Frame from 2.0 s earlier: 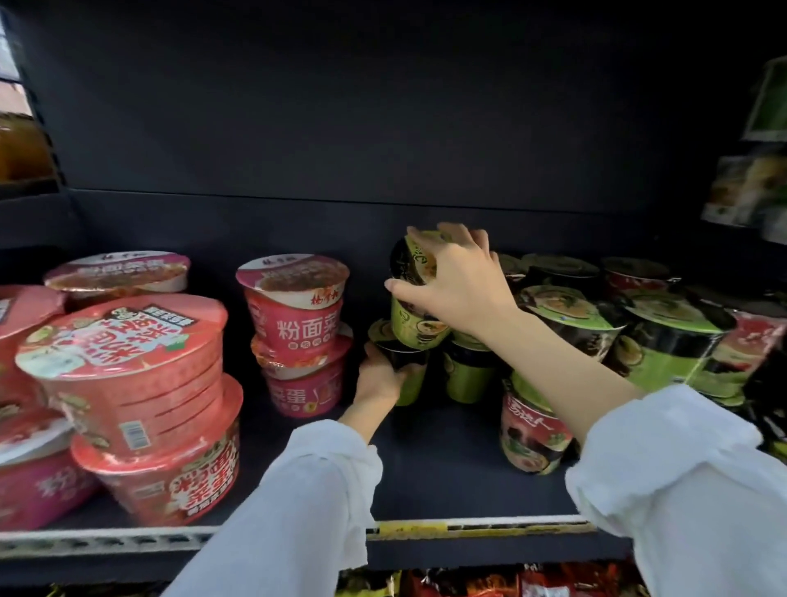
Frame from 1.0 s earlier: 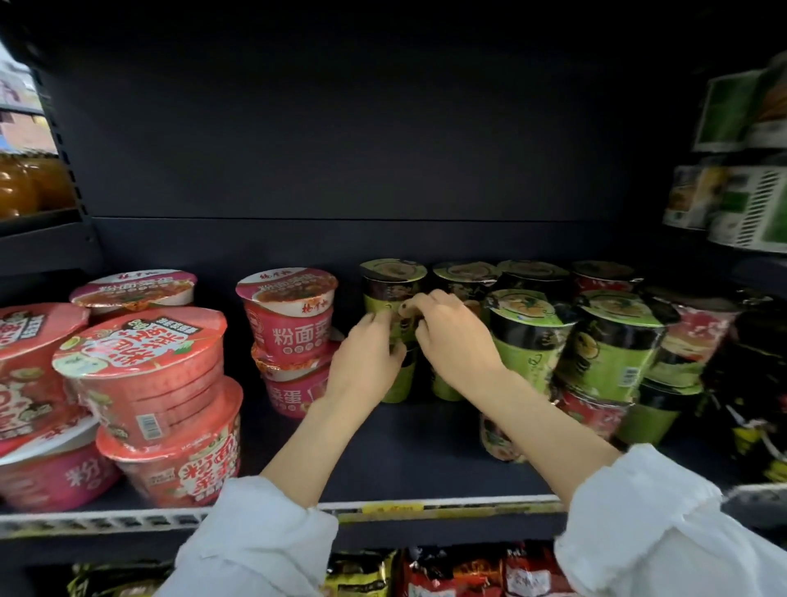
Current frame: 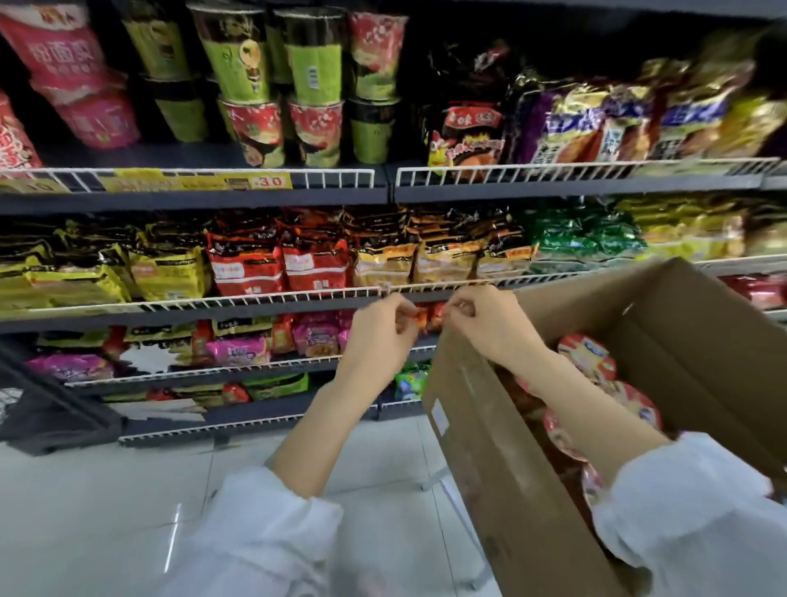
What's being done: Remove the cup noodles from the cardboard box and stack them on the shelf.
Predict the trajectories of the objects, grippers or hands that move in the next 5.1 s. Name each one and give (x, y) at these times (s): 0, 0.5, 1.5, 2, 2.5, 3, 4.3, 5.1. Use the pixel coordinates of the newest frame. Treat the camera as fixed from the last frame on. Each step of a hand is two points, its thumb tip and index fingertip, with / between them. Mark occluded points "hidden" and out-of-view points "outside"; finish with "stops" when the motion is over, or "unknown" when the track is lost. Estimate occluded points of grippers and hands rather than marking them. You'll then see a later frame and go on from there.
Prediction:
small red noodle cup: (563, 436) (563, 436) (561, 415) (537, 262) (229, 222) (82, 89) (186, 134) (198, 135)
small red noodle cup: (631, 405) (631, 405) (624, 391) (618, 270) (335, 195) (148, 62) (159, 65) (178, 76)
left hand: (412, 316)/(417, 308) (578, 374)/(556, 368) (608, 435)/(538, 381) (610, 261)/(544, 227) (275, 218)/(189, 167) (109, 80)/(31, 41) (126, 88)/(134, 71) (359, 240)/(366, 232)
right hand: (452, 305)/(447, 316) (602, 372)/(600, 336) (617, 404)/(629, 352) (603, 265)/(611, 221) (295, 183)/(320, 122) (96, 38)/outside (128, 51)/(131, 15) (381, 246)/(377, 251)

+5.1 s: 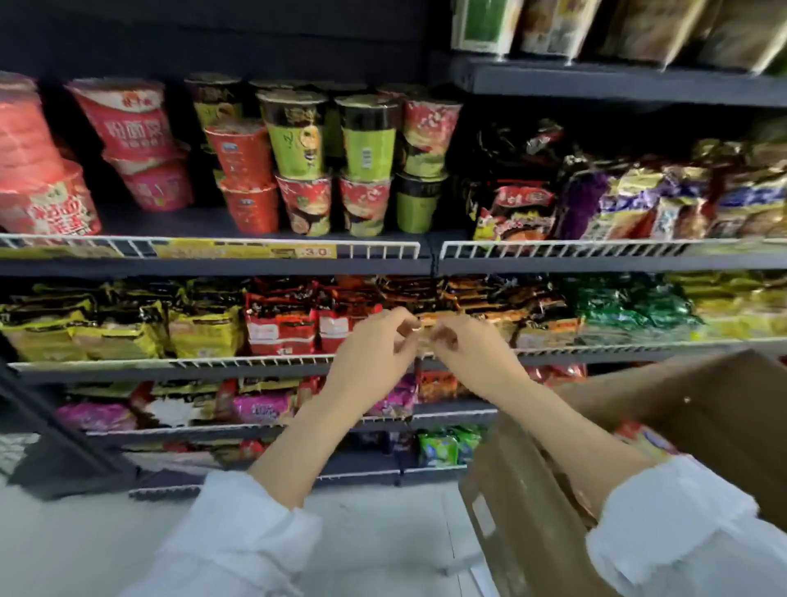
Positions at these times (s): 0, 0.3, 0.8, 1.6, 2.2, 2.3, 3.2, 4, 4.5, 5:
small red noodle cup: (596, 488) (596, 488) (596, 488) (593, 476) (654, 421) (667, 409) (155, 283) (160, 190) (180, 201) (192, 204)
small red noodle cup: (644, 439) (644, 439) (644, 439) (636, 446) (671, 423) (687, 404) (293, 252) (133, 81) (162, 147) (174, 150)
left hand: (415, 332)/(422, 322) (582, 449)/(586, 435) (690, 488)/(668, 465) (630, 503)/(576, 444) (703, 447)/(652, 389) (719, 439)/(665, 373) (206, 279)/(146, 237) (177, 176)/(159, 159) (168, 190)/(159, 163) (146, 158)/(155, 151)
right hand: (436, 336)/(430, 340) (575, 463)/(565, 452) (689, 490)/(681, 483) (638, 478)/(637, 421) (685, 461)/(663, 394) (700, 452)/(681, 379) (252, 255)/(293, 198) (90, 68)/(122, 28) (122, 122)/(156, 111) (178, 130)/(177, 128)

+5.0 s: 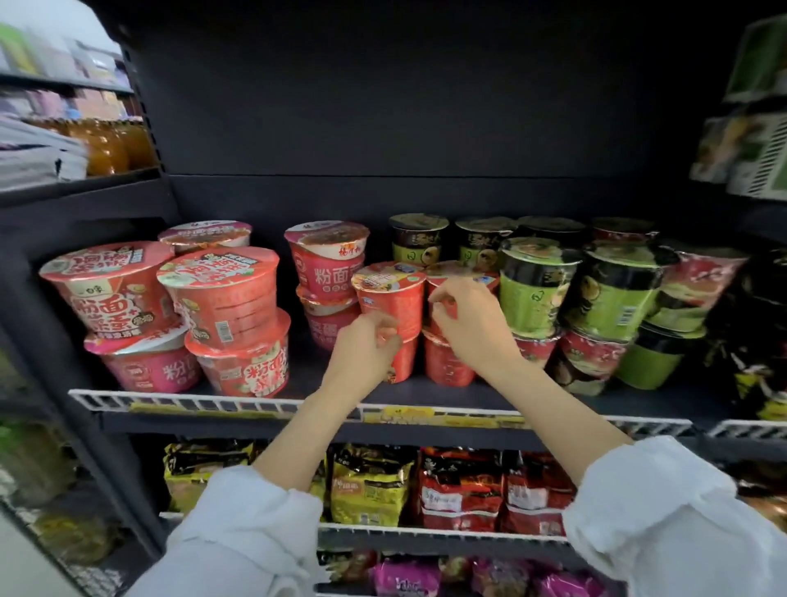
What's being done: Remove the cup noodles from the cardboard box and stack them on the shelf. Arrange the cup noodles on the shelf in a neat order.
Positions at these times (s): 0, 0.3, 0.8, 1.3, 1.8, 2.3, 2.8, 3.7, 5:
small red noodle cup: outside outside outside outside outside outside outside hidden (307, 291)
small red noodle cup: outside outside outside outside outside outside outside outside (321, 358)
left hand: (395, 330)/(398, 318) (564, 426)/(556, 397) outside outside outside outside outside unknown
right hand: (440, 303)/(432, 297) (590, 401)/(576, 396) outside outside outside outside outside outside (350, 321)/(345, 326)

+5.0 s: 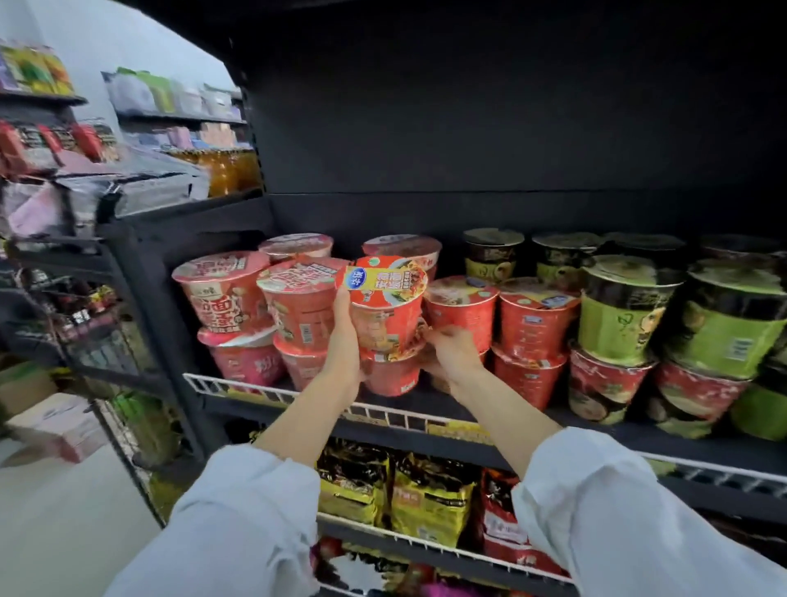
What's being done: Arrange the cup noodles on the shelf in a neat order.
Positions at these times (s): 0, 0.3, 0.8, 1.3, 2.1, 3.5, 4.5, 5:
small red noodle cup: (385, 303) (389, 310) (369, 330) stops
pink noodle bowl: (296, 247) (296, 247) (296, 247) (296, 247) (295, 259) (298, 266) (304, 265) (304, 261)
pink noodle bowl: hidden hidden hidden hidden (250, 291) (250, 291) (273, 298) (265, 292)
left hand: (349, 278)/(367, 304) (375, 302)/(377, 333) (350, 300)/(344, 320) (243, 245)/(247, 232) (270, 258)/(265, 246) (283, 263)/(259, 236) (288, 317)/(298, 299) (293, 294)/(303, 298)
right hand: (423, 334)/(417, 339) (404, 360)/(410, 343) (388, 288)/(392, 300) (288, 250)/(290, 237) (284, 262)/(313, 239) (282, 265)/(279, 241) (288, 260)/(289, 250) (290, 260)/(299, 253)

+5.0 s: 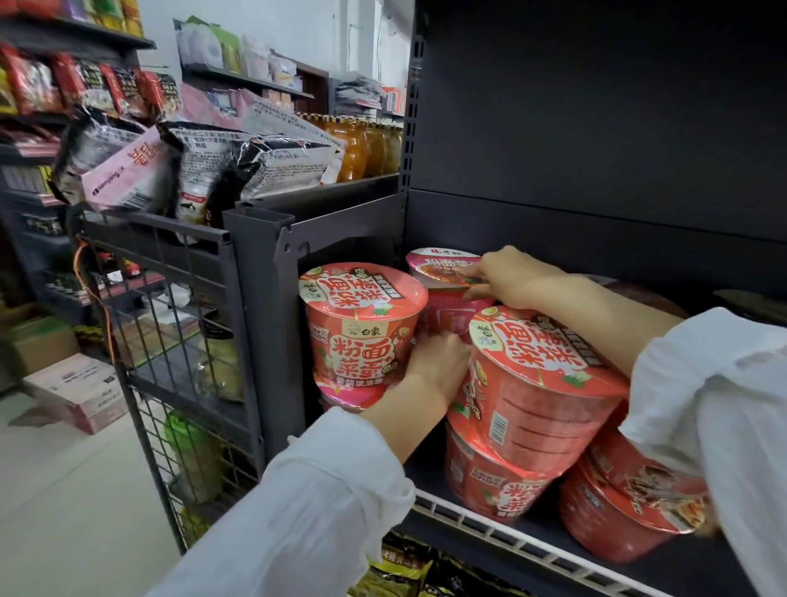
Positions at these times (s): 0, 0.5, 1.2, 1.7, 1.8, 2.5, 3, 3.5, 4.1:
pink noodle bowl: (448, 351) (445, 353) (444, 352) (446, 365) (447, 367) (452, 366) (457, 357) stops
left hand: (452, 343)/(456, 346) (456, 344)/(459, 342) (457, 333)/(459, 337) (426, 389)/(439, 364) (428, 386)/(438, 364) (428, 362)/(451, 356) (441, 340)/(448, 346) (447, 396)/(445, 386) (435, 339)/(439, 343)
right hand: (457, 295)/(459, 282) (475, 292)/(485, 286) (466, 298)/(461, 279) (482, 284)/(476, 283) (474, 288)/(463, 277) (469, 294)/(463, 274) (486, 285)/(469, 273) (478, 287)/(470, 281) (462, 280)/(447, 277)

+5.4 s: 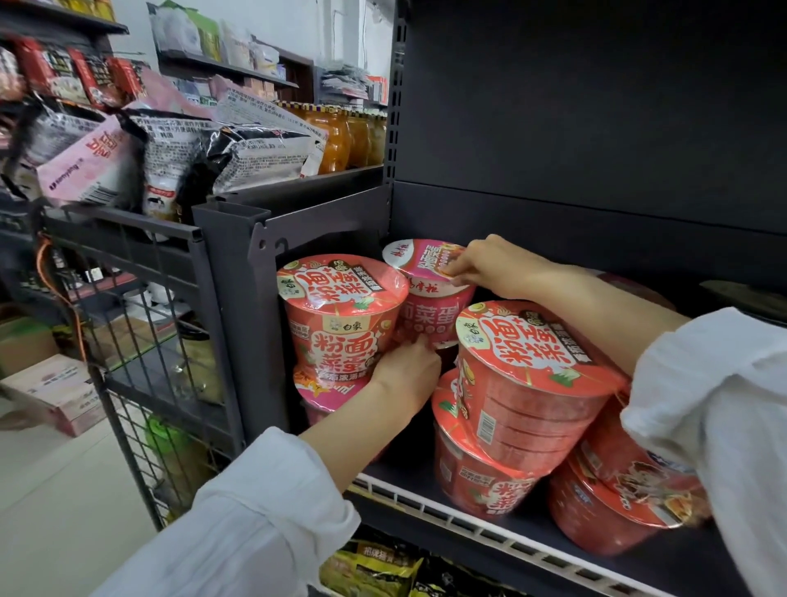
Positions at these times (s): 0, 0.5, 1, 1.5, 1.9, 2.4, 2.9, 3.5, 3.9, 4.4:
pink noodle bowl: (430, 287) (430, 290) (428, 288) (402, 299) stops
pink noodle bowl: (438, 352) (437, 356) (437, 354) (424, 375) (424, 375) (424, 375) hidden hidden hidden hidden
large red noodle bowl: (341, 315) (341, 315) (341, 315) (340, 317) (357, 324) (359, 331) (366, 343) (372, 338) stops
pink noodle bowl: (330, 396) (330, 396) (330, 396) (361, 422) (361, 416) (360, 422) (362, 428) stops
left hand: (422, 355)/(427, 347) (423, 356)/(431, 339) (420, 357)/(427, 342) (390, 397)/(381, 391) (333, 407)/(352, 374) (340, 429)/(339, 414) (330, 398)/(325, 383) (340, 402)/(327, 385) (341, 407)/(342, 388) (342, 409)/(327, 375)
right hand: (450, 279)/(450, 279) (455, 281)/(445, 275) (441, 288)/(458, 284) (374, 318)/(348, 273) (378, 302)/(353, 286) (377, 310)/(362, 292) (360, 330)/(365, 306) (363, 343)/(379, 320) (352, 341)/(362, 306) (379, 349)/(365, 308)

